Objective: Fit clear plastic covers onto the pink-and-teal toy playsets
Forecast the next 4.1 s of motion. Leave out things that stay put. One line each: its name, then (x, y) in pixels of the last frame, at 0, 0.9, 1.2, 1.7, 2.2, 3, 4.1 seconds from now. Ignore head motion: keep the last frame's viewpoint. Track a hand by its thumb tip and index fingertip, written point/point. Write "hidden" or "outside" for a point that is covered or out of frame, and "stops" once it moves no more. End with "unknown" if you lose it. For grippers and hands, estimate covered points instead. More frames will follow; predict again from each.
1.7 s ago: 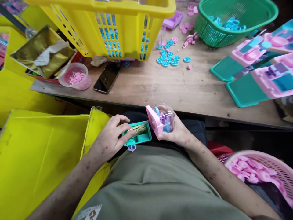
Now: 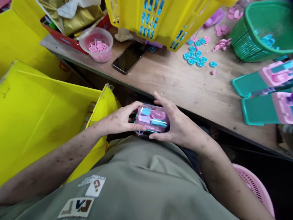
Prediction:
teal toy playset base: (139, 125) (154, 118) (158, 124) (161, 128) (154, 134) (152, 133) (171, 147)
pink toy playset top: (152, 120) (127, 92) (151, 112) (150, 117) (148, 118) (148, 114) (163, 131)
clear plastic cover: (153, 116) (116, 79) (146, 101) (143, 108) (143, 109) (145, 107) (150, 125)
left hand: (147, 130)/(148, 110) (117, 105)/(121, 81) (144, 124)/(140, 92) (142, 134)/(145, 97) (146, 131)/(149, 99) (145, 127)/(152, 100) (143, 137)/(171, 112)
right hand: (149, 137)/(153, 95) (153, 137)/(158, 105) (151, 137)/(156, 106) (152, 140)/(153, 110) (153, 140)/(150, 115) (153, 138)/(149, 115) (164, 123)/(159, 130)

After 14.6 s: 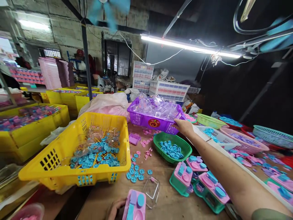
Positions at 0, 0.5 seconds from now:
purple basket of clear covers: (156, 116) (160, 122)
right hand: (173, 125)/(174, 125) (180, 133)/(181, 131)

